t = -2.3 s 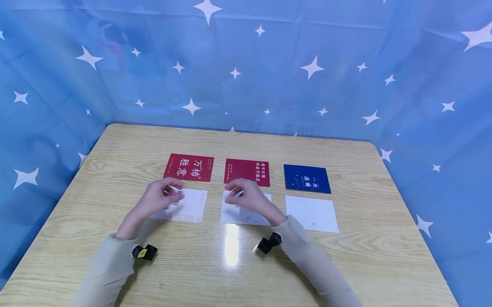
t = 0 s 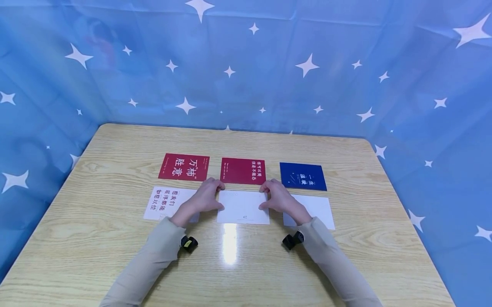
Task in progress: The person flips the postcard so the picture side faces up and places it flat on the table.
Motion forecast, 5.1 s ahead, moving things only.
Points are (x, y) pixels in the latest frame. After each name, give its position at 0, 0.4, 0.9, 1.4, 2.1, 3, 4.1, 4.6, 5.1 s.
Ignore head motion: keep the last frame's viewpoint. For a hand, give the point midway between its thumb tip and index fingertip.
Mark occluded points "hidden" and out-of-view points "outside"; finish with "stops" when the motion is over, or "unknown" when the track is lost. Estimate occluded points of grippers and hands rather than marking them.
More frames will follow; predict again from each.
right hand: (266, 200) (265, 200) (267, 201) (273, 202) (274, 203) (274, 206) (271, 209) (271, 218) (271, 209)

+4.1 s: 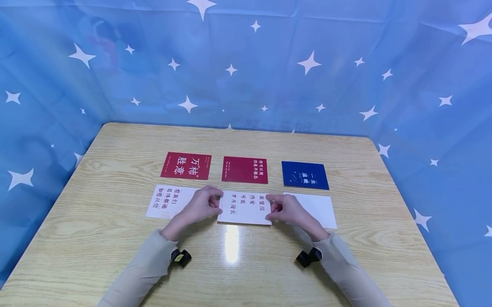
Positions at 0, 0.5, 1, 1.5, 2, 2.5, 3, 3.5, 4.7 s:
left hand: (228, 204) (229, 205) (230, 202) (257, 195) (292, 200) (296, 200) (292, 203) (293, 201) (299, 201)
right hand: (273, 208) (273, 216) (273, 208) (293, 196) (313, 196) (326, 199) (331, 203) (332, 204) (347, 202)

